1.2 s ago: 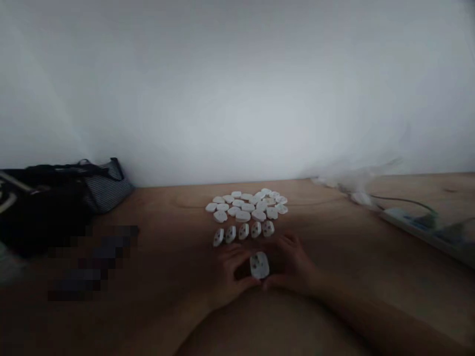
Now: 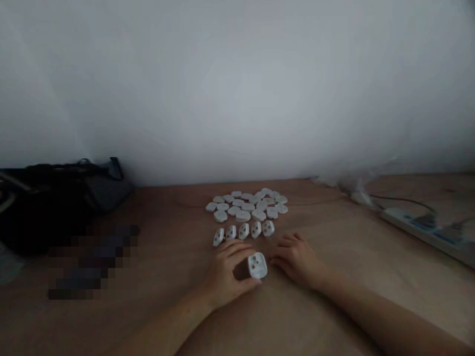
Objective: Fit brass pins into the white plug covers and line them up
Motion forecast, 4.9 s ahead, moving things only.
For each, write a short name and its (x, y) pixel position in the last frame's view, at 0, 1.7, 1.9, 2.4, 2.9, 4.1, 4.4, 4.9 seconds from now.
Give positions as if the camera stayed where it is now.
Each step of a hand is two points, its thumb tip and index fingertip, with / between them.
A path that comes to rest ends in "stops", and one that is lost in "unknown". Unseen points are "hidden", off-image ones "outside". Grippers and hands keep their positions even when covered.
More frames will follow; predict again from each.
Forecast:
white plug cover: (257, 265) (259, 261) (263, 265) (289, 219) (280, 226) stops
white plug cover: (218, 236) (218, 236) (218, 236) (218, 236) (218, 236) (220, 235) (217, 237) (251, 256)
left hand: (259, 281)/(258, 253) (263, 278)/(259, 252) (266, 283)/(262, 254) (262, 284)/(261, 250) (261, 299)/(267, 261) (225, 242)/(228, 223) (220, 243)/(225, 229) (256, 270)/(256, 247)
right hand: (273, 258)/(272, 262) (266, 274)/(261, 245) (266, 293)/(257, 253) (286, 227)/(288, 213) (280, 234)/(283, 214) (272, 284)/(258, 254) stops

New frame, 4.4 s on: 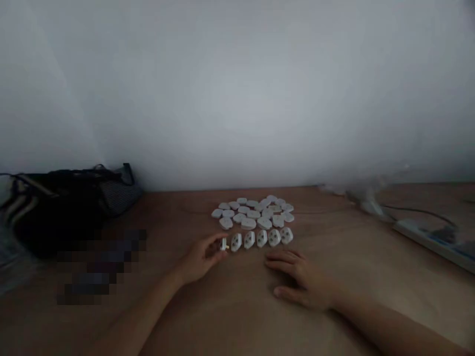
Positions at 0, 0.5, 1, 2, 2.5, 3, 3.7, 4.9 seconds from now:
white plug cover: (223, 244) (258, 267) (258, 266) (221, 246) stops
white plug cover: (236, 242) (236, 242) (236, 242) (236, 242) (258, 254) (275, 264) (235, 237) hidden
white plug cover: (249, 239) (249, 239) (249, 239) (249, 239) (249, 239) (249, 239) (249, 239) (239, 250)
left hand: (226, 251)/(231, 236) (263, 281)/(262, 257) (264, 283)/(261, 259) (236, 254)/(237, 229) (261, 265)/(261, 245) (280, 280)/(275, 253) (240, 249)/(239, 231) (246, 262)/(249, 241)
right hand: (279, 298)/(265, 264) (278, 295)/(265, 261) (280, 294)/(264, 257) (281, 294)/(267, 258) (284, 271)/(276, 250) (288, 261)/(275, 252) (285, 270)/(275, 265) (286, 273)/(276, 269)

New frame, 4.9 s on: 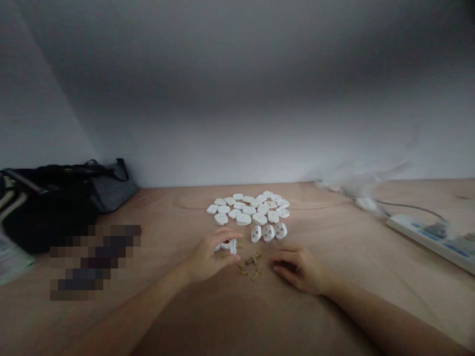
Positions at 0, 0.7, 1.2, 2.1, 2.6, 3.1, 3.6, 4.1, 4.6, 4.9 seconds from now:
white plug cover: (232, 246) (231, 265) (228, 261) (242, 239) stops
white plug cover: (256, 233) (256, 233) (256, 233) (256, 233) (256, 233) (254, 236) (272, 261) stops
left hand: (239, 258)/(242, 237) (236, 277)/(232, 262) (232, 272)/(232, 251) (245, 250)/(252, 225) (222, 253)/(222, 234) (219, 248)/(220, 235) (236, 285)/(247, 267) (233, 278)/(239, 257) (231, 274)/(239, 262) (232, 273)/(240, 264)
right hand: (278, 268)/(268, 264) (278, 268)/(268, 267) (278, 269)/(268, 267) (279, 268)/(268, 266) (260, 242)/(257, 227) (255, 243)/(252, 230) (278, 276)/(270, 251) (277, 272)/(271, 252) (273, 279)/(266, 248) (276, 275)/(275, 258)

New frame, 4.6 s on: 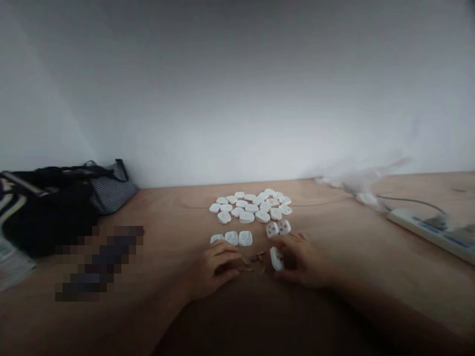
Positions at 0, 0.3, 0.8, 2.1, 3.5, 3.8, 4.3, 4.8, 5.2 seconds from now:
white plug cover: (276, 258) (277, 255) (274, 256) (275, 255) (264, 232) (257, 237) stops
white plug cover: (272, 229) (272, 229) (272, 229) (272, 229) hidden hidden (272, 227) (284, 250) (279, 255)
left hand: (238, 271)/(245, 259) (238, 271)/(246, 261) (241, 272)/(249, 264) (238, 258)/(237, 260) (238, 271)/(240, 264) (236, 269)/(239, 262) (249, 303)/(258, 273) (269, 266)/(271, 244) (265, 304)/(271, 285)
right hand: (280, 274)/(270, 245) (282, 271)/(280, 254) (278, 270)/(282, 259) (272, 269)/(271, 245) (261, 243)/(258, 221) (258, 245)/(254, 222) (273, 236)/(269, 221) (290, 263)/(278, 246) (285, 269)/(276, 246)

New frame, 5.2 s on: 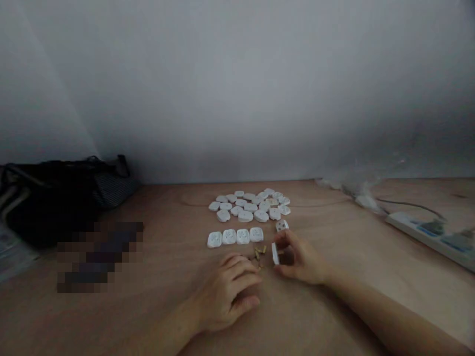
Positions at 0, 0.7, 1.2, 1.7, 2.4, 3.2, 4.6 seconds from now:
white plug cover: (282, 226) (282, 226) (282, 226) (287, 232) (293, 239) (284, 253) (284, 236)
white plug cover: (275, 253) (272, 255) (264, 264) (269, 235) stops
left hand: (260, 300)/(266, 282) (253, 269)/(254, 267) (253, 264)/(253, 267) (251, 274)/(251, 269) (249, 277)/(249, 270) (247, 274)/(249, 264) (243, 265)/(243, 244)
right hand: (281, 267)/(273, 245) (278, 274)/(270, 240) (269, 278)/(260, 252) (274, 240)/(272, 227) (292, 249)/(290, 233) (282, 269)/(275, 244) (289, 243)/(281, 227)

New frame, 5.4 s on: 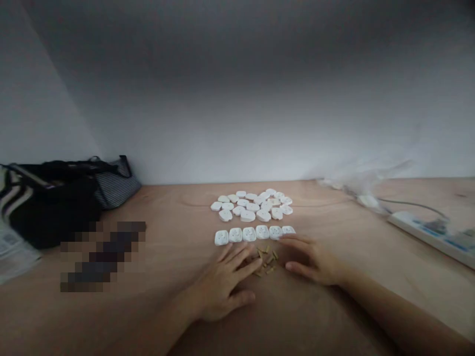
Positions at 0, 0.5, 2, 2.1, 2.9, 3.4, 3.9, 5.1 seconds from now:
white plug cover: (221, 237) (221, 237) (260, 263) (262, 264) (263, 265) (263, 264) (263, 267) (264, 269)
bunch of brass pins: (265, 260) hidden hidden (242, 262) (242, 262) hidden hidden hidden
brass pin: hidden hidden hidden hidden (234, 253) (256, 266) (258, 265) hidden
left hand: (254, 299)/(264, 259) (254, 302)/(263, 261) (255, 278)/(253, 245) (241, 269)/(242, 251) (233, 252)/(233, 258) (252, 267)/(259, 270) (254, 271)/(269, 267) (251, 260)/(252, 262)
right hand: (290, 267)/(278, 241) (286, 294)/(267, 257) (262, 283)/(256, 253) (265, 283)/(259, 256) (267, 282)/(260, 257) (267, 282)/(260, 256) (266, 286)/(260, 258) (267, 290)/(260, 260)

